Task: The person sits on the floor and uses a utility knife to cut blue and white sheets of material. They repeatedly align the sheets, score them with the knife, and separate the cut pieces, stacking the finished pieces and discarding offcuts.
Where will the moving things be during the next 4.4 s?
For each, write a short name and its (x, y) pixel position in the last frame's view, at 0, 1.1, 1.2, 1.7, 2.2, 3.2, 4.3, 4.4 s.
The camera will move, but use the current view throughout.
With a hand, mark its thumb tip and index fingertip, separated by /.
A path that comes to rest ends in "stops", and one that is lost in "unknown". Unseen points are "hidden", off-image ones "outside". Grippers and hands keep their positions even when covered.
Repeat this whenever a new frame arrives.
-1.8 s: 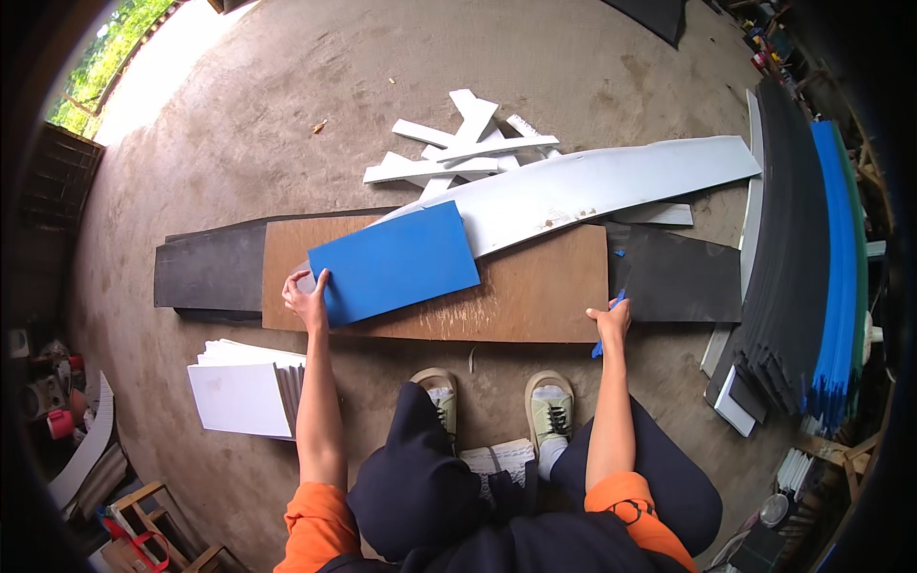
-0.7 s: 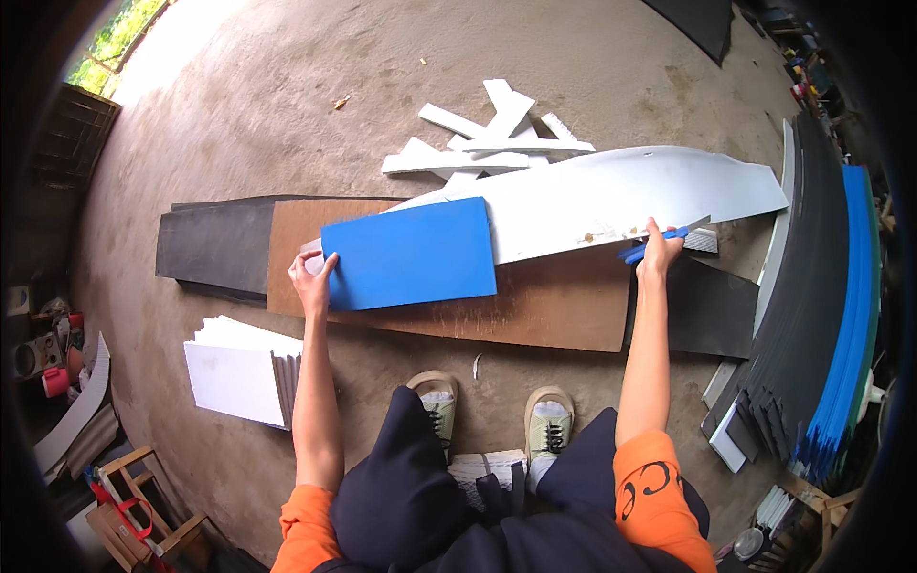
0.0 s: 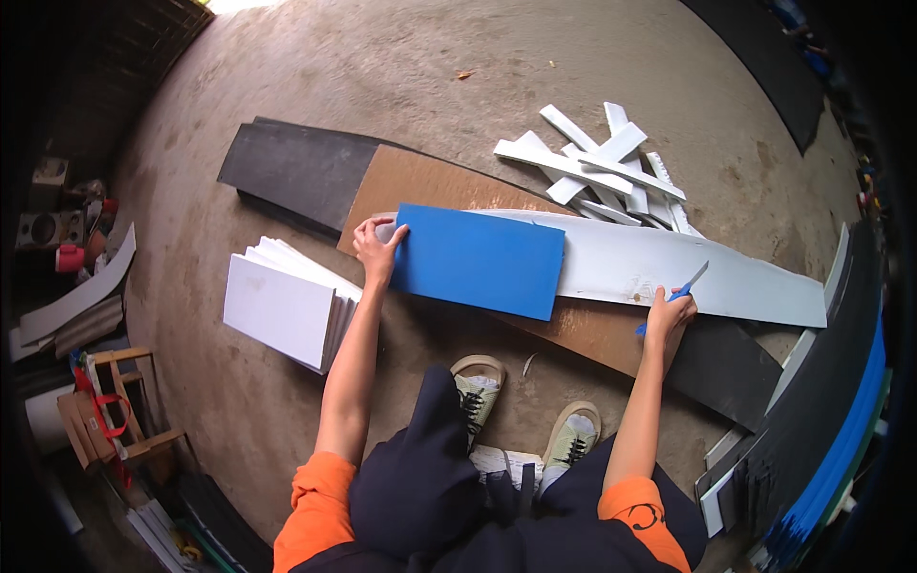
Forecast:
blue rectangular template sheet: (479, 261) (481, 235) (479, 234) (478, 232) (474, 235) (466, 235) stops
blue utility knife: (673, 298) (583, 234) (582, 233) (579, 238) (582, 238) (598, 252) (557, 258) (555, 257)
long white foam strip: (652, 272) (688, 266) (687, 264) (684, 265) (684, 263) (677, 259) stops
left hand: (406, 228)/(386, 221) (397, 230)/(397, 220) (396, 230)/(395, 219) (408, 237)/(397, 213) (406, 236)/(395, 217) (399, 228)/(372, 212) (525, 280)/(522, 218) (521, 280)/(518, 218)
right hand: (660, 287)/(674, 293) (560, 233)/(582, 228) (557, 234)/(579, 228) (554, 236)/(576, 230) (553, 234)/(571, 228) (592, 222)/(591, 237) (549, 230)/(559, 238) (548, 230)/(558, 239)

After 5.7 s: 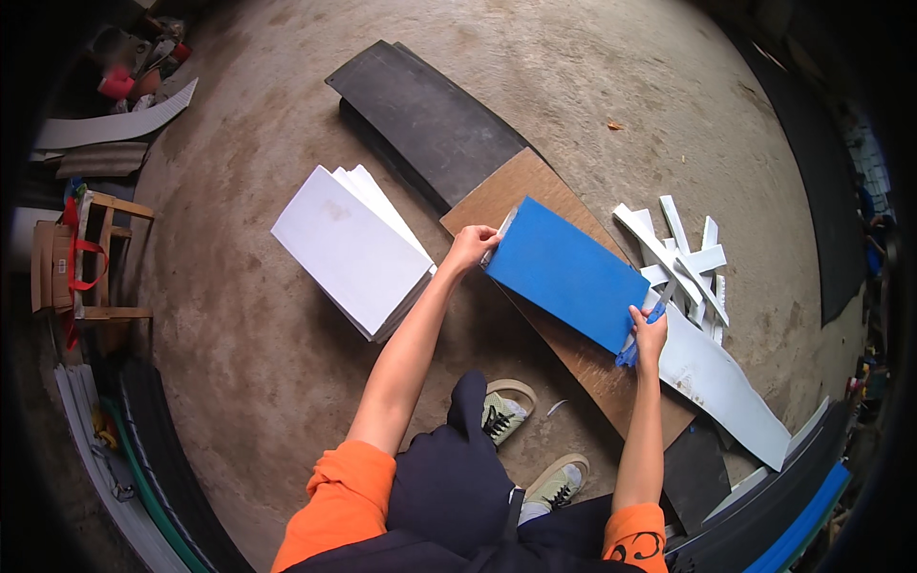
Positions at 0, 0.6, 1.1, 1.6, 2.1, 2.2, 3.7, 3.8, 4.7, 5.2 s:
blue utility knife: (648, 322) (646, 321) (642, 322) (635, 335) (637, 376) (636, 381) (592, 372) (594, 372) (599, 375) (637, 319)
left hand: (503, 238)/(501, 235) (506, 240)/(500, 222) (507, 254)/(504, 230) (503, 277)/(511, 239) (524, 282)/(524, 242) (567, 307)/(581, 267) (598, 338)/(621, 288) unknown
right hand: (634, 308)/(646, 315) (633, 310)/(647, 313) (629, 310)/(643, 314) (620, 324)/(633, 327) (651, 359)/(640, 358) (652, 363)/(632, 368) (597, 366)/(595, 372) (597, 374)/(594, 382) (606, 352)/(608, 355) (637, 310)/(640, 316)

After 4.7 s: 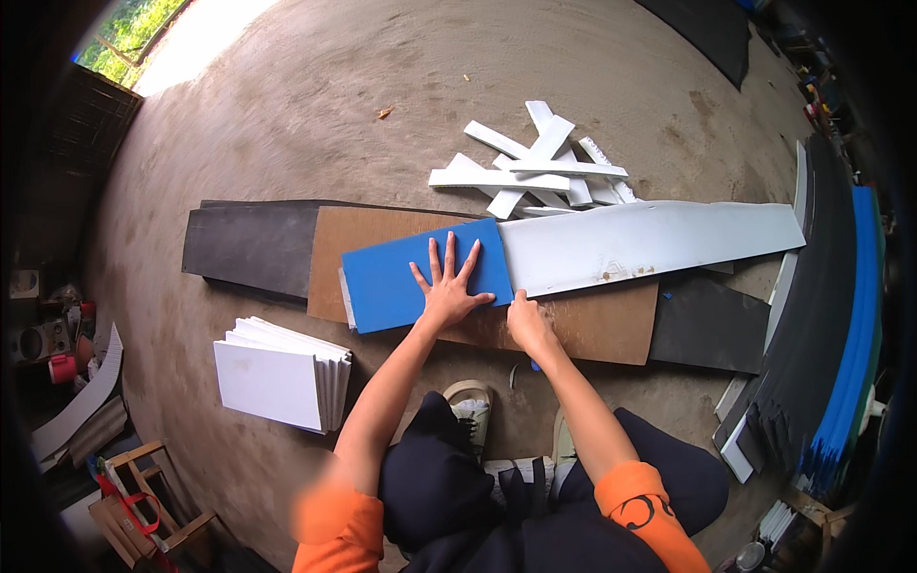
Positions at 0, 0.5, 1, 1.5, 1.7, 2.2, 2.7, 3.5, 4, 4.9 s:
blue rectangular template sheet: (427, 275) (427, 276) (428, 278) (426, 273) (428, 274) (296, 230) stops
blue utility knife: (526, 327) (515, 255) (523, 284) (553, 326) (548, 268) (541, 266) (569, 279) (588, 300) (564, 319) (562, 323)
long white foam strip: (638, 244) (638, 244) (638, 244) (638, 244) (638, 244) (638, 244) (595, 252) (648, 248) (643, 247) (639, 244)
right hand: (513, 304)/(522, 303) (507, 249)/(517, 250) (510, 262)/(518, 262) (540, 293)/(546, 294) (544, 250)/(551, 252) (539, 250)/(546, 253) (564, 265)/(561, 260) (576, 304)/(580, 294) (558, 326)/(564, 324) (556, 322)/(565, 328)

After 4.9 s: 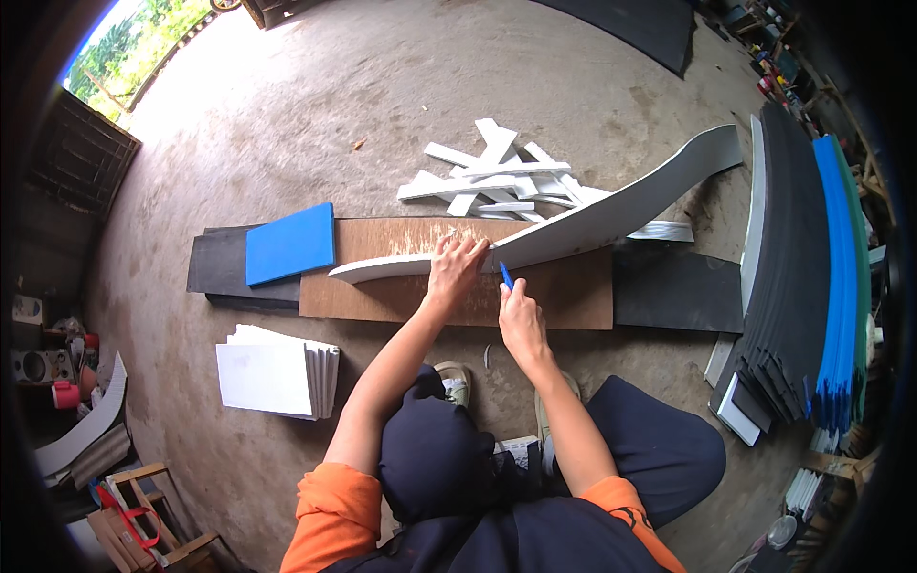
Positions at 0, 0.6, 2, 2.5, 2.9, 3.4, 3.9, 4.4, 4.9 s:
blue rectangular template sheet: (291, 244) (291, 244) (291, 244) (291, 244) (291, 244) (291, 244) (291, 244) (282, 242) (337, 223)
blue utility knife: (507, 279) (501, 262) (509, 290) (639, 185) (626, 218) (517, 236) (509, 241) stops
long white foam strip: (590, 226) (597, 223) (621, 185) stops
short white foam panel: hidden hidden (399, 266) (455, 212) (436, 174) (418, 265) (400, 275) stops
left hand: (483, 254)/(485, 245) (480, 258)/(483, 248) (479, 262)/(476, 253) (394, 184)/(377, 163) (346, 233)/(317, 216) (368, 311)/(355, 297) (311, 273)/(294, 262) (319, 268)/(301, 259) (282, 265)/(255, 262)
right hand: (506, 285)/(517, 293) (498, 272)/(511, 278) (511, 295)/(519, 299) (599, 175)/(609, 188) (600, 198)/(605, 200) (534, 256)/(539, 238) (357, 217)/(367, 205) (319, 224)/(328, 212) (426, 191)/(431, 180)

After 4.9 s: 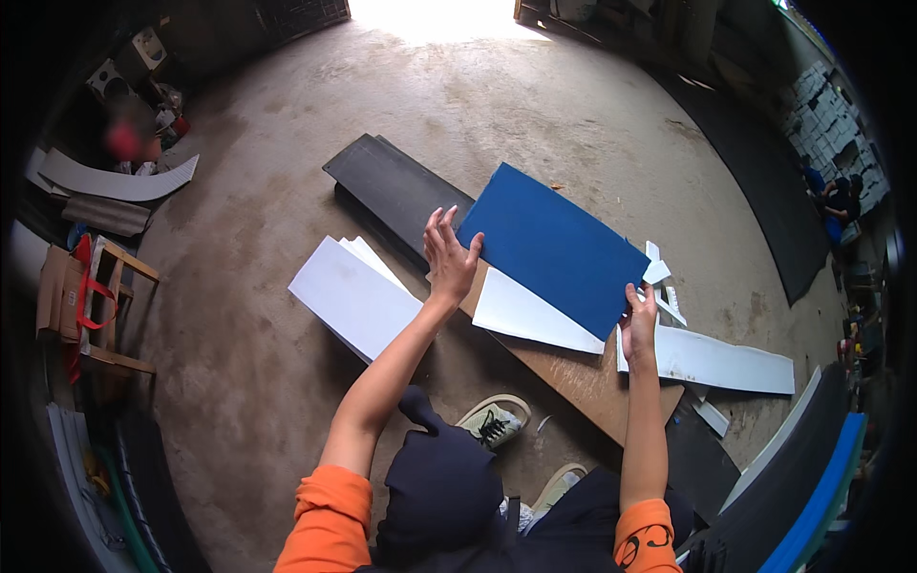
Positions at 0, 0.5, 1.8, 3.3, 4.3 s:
blue rectangular template sheet: (556, 248) (545, 315) stops
short white foam panel: (532, 315) (545, 317) (545, 308) (534, 307) (565, 305)
left hand: (480, 236)/(457, 212) (482, 305)/(480, 291) (482, 306)/(489, 288) (482, 310)/(500, 267) (472, 309)/(470, 303)
right hand: (628, 282)/(629, 274) (601, 326)/(609, 320) (602, 340)/(612, 321) (605, 337)/(615, 335) (593, 343)/(599, 339)

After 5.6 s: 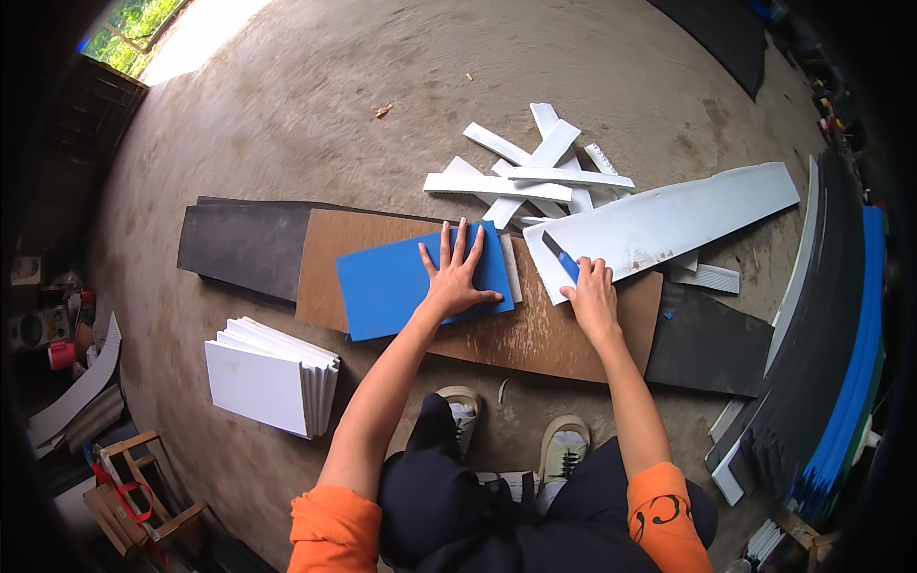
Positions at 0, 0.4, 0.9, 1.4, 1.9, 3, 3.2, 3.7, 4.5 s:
blue rectangular template sheet: (424, 279) (421, 276) (424, 276) (422, 277) (423, 276) (426, 275) (426, 274) (422, 269) (406, 482)
blue utility knife: (569, 265) (543, 278) (529, 284) (536, 253) (510, 265) (508, 261) (511, 269) (555, 345) (698, 499)
right hand: (569, 286)/(584, 260) (547, 268)/(540, 291) (526, 268)/(525, 289) (539, 245)/(528, 258) (506, 260)/(517, 263) (503, 261)/(519, 258) (505, 272)/(520, 271) (545, 336)/(561, 329) (666, 467)/(668, 445)

